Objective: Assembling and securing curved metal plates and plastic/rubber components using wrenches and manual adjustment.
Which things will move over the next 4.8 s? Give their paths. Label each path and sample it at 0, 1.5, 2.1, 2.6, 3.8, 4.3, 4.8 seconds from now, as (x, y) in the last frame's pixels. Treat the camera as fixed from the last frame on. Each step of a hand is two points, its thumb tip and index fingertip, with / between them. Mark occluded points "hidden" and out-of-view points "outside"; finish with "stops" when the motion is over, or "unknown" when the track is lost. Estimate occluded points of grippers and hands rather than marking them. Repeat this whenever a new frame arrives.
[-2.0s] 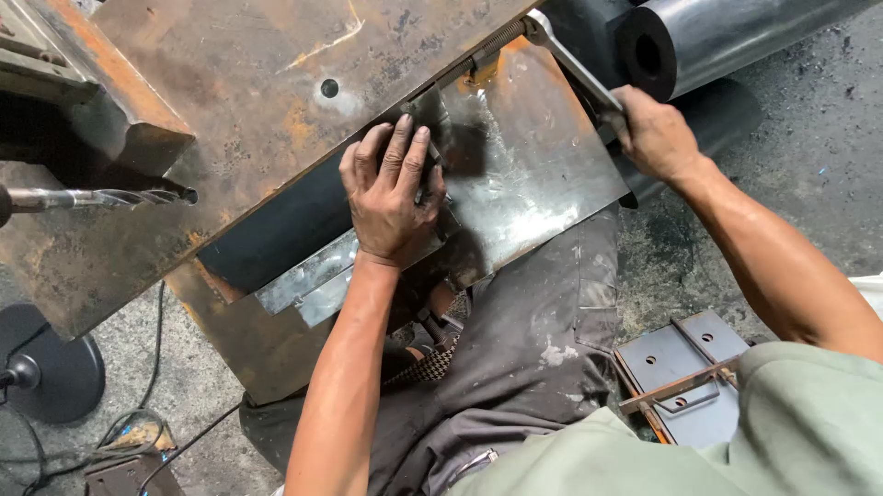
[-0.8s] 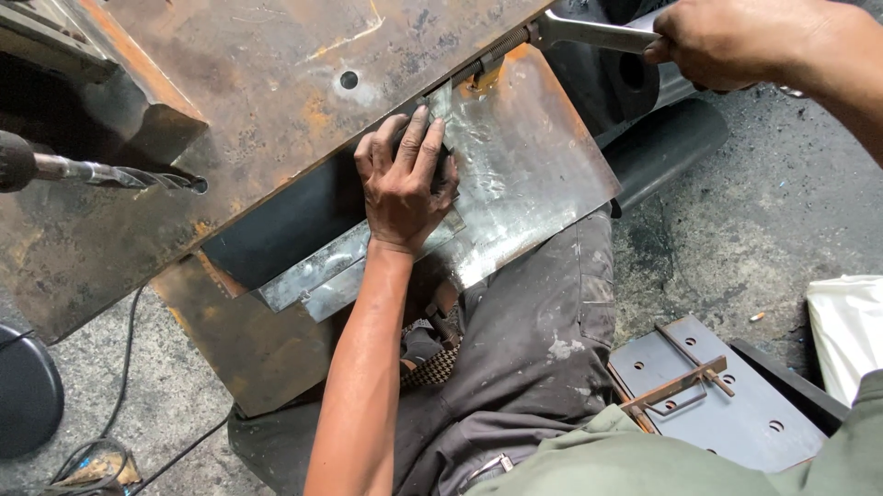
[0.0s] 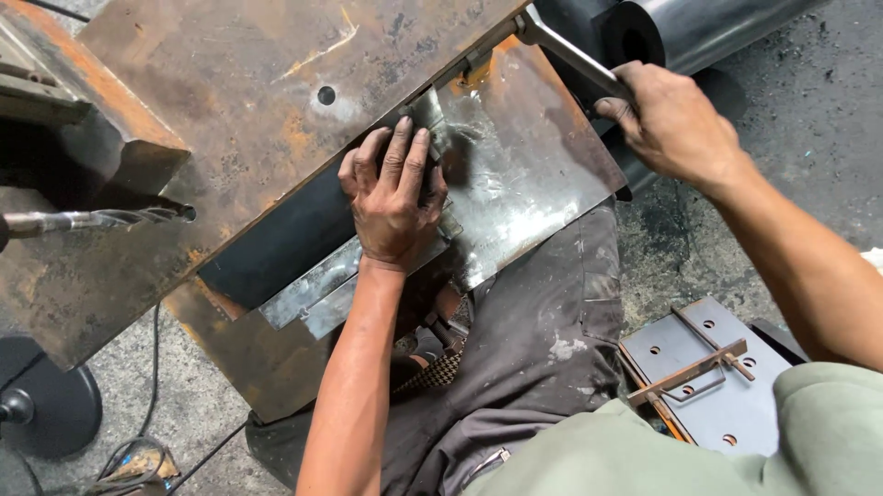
silver combination wrench: (600, 74) (662, 48) (607, 91) (573, 74) hidden hidden (664, 33)
rusty hex-head clamp bolt: (497, 39) (487, 57) (491, 44) (494, 29) hidden hidden (492, 40)
right hand: (599, 109)/(625, 90) (634, 56)/(662, 56) (606, 101)/(625, 103) (578, 94)/(574, 92) unknown

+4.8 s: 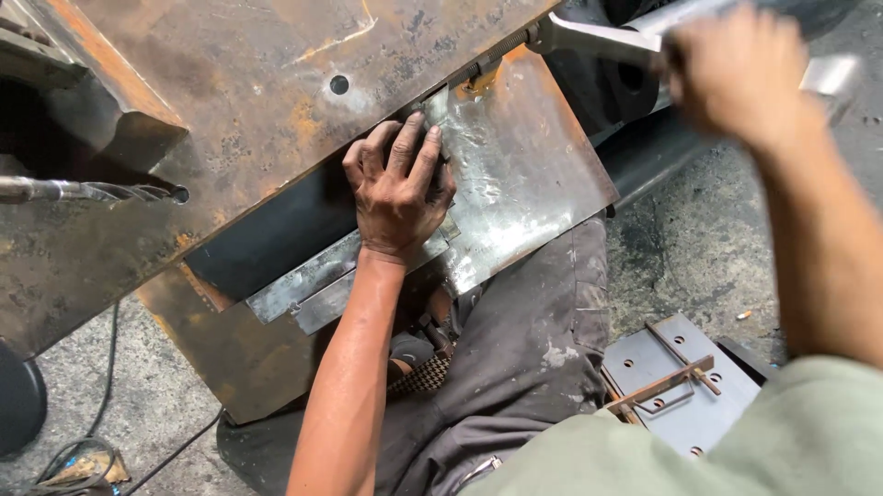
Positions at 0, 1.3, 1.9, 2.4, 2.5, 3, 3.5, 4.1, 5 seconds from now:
silver combination wrench: (669, 52) outside (590, 157) (555, 116) stops
steel plate with welded square tube: (437, 110) (442, 85) (441, 117) (443, 127) (445, 125) (444, 124) (456, 132) (496, 149) hidden
rusty hex-head clamp bolt: (508, 45) (516, 10) (507, 52) (507, 59) (506, 56) (505, 48) (515, 55) stops
left hand: (441, 164)/(435, 129) (441, 149)/(434, 108) (447, 171)/(440, 138) (451, 176)/(440, 144) (452, 176)/(439, 142) (443, 164)/(425, 150) (422, 159)/(410, 145) (401, 157)/(396, 144) (386, 167)/(382, 148)
right hand: (653, 90)/(676, 84) (703, 60)/(711, 45) (619, 208)/(621, 172) (548, 11)/(538, 51) (540, 14)/(535, 42) (539, 14)/(533, 28) (450, 114)/(451, 88) (494, 174)/(513, 114) unknown

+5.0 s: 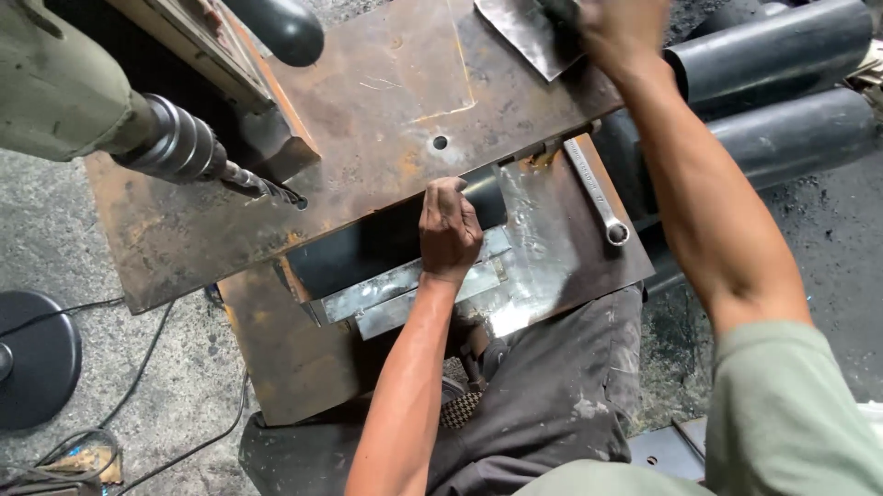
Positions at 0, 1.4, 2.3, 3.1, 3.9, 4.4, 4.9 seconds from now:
silver combination wrench: (595, 190) (595, 190) (579, 373) (529, 357) hidden hidden (547, 332)
rusty hex-head clamp bolt: (566, 136) (570, 128) hidden hidden (437, 283) stops
dark steel clamp bolt: (472, 369) (472, 369) (443, 328) (437, 329) (429, 343) (448, 297) (464, 291)
left hand: (459, 199)/(460, 184) (434, 302)/(424, 287) (436, 350)/(469, 345) (428, 356)/(465, 349) (444, 355)/(453, 347) (462, 316)/(481, 313) (468, 316)/(497, 318)

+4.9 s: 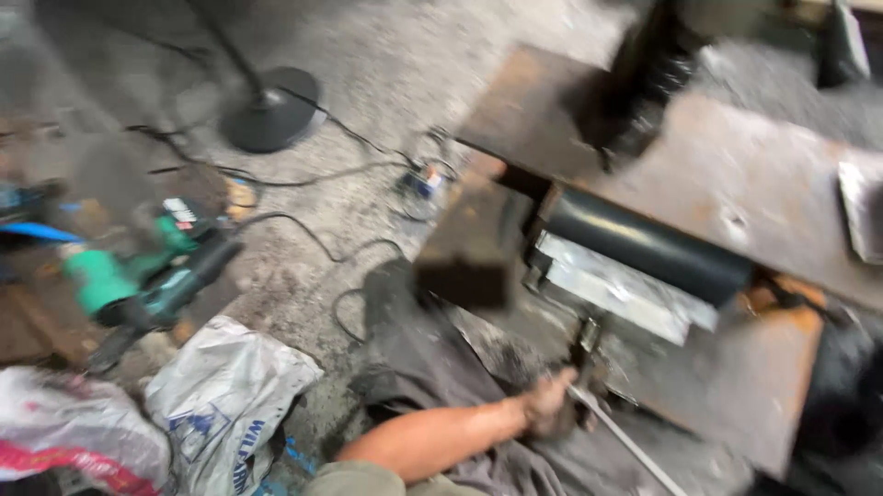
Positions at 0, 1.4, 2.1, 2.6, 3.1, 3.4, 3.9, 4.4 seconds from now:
silver combination wrench: (637, 452) (676, 447) hidden hidden hidden hidden (794, 406) (792, 395)
dark steel clamp bolt: (590, 355) (592, 351) (621, 332) (610, 339) (629, 357) (610, 354) (674, 333) (690, 325)
left hand: (575, 374)/(595, 401) (587, 383)/(591, 365) (617, 354)/(622, 368) (596, 356)/(617, 373) (602, 375)/(622, 387) (604, 363)/(620, 383) (632, 346)/(656, 370) (632, 342)/(660, 363)
right hand: outside/(703, 481) (764, 478)/(751, 484) unknown

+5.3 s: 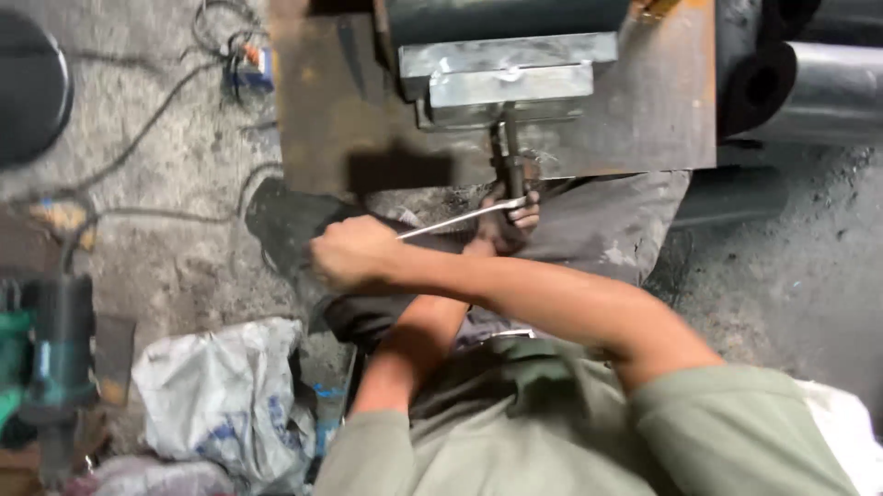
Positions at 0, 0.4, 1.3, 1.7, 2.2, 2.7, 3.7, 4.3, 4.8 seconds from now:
silver combination wrench: (421, 231) (490, 180) (647, 190) (629, 201) (418, 230) (678, 202) (620, 194) (461, 244) (625, 165)
dark steel clamp bolt: (513, 158) (523, 118) (523, 156) (518, 152) (528, 162) (514, 150) (515, 157) (520, 150) (514, 166)
left hand: (500, 187)/(534, 193) (485, 180)/(529, 187) (507, 178)/(542, 178) (504, 185)/(532, 192) (502, 187)/(535, 189) (494, 174)/(532, 178) (502, 182)/(521, 184) (499, 197)/(529, 200) (483, 190)/(524, 194)
right hand: (326, 277)/(341, 268) (430, 200)/(433, 151) (814, 166)/(771, 189) (753, 216)/(730, 222) (301, 271)/(303, 252) (861, 176)/(812, 181) (715, 159)/(694, 172) (384, 312)/(360, 290) (754, 109)/(658, 116)

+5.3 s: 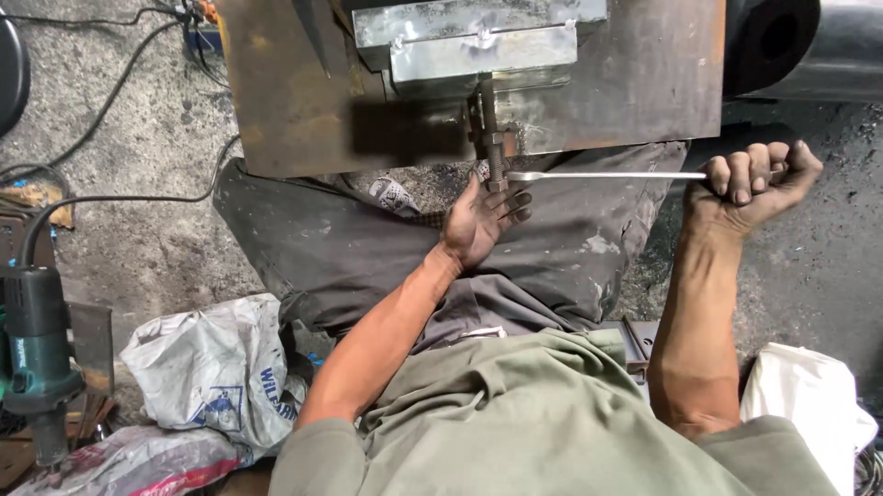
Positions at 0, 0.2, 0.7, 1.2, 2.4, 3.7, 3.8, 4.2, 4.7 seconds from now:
silver combination wrench: (642, 175) (637, 184) (619, 174) (616, 162) (377, 226) (725, 150) (721, 141) (657, 207) (655, 192)
dark steel clamp bolt: (493, 138) (493, 139) (494, 136) (497, 135) (490, 153) (511, 150) (516, 138) stops
left hand: (471, 172)/(512, 177) (474, 174)/(510, 179) (484, 172)/(508, 173) (486, 177)/(508, 172) (460, 191)/(496, 196) (539, 175)/(515, 194) (538, 172)/(524, 191) (542, 167)/(530, 183) (504, 179)/(522, 182)
right hand: (807, 144)/(776, 179) (794, 156)/(760, 187) (737, 143)/(719, 159) (692, 127)/(668, 139) (322, 255)/(296, 228) (839, 163)/(787, 166) (792, 157)/(772, 169) (712, 285)/(691, 234) (660, 292)/(648, 281)

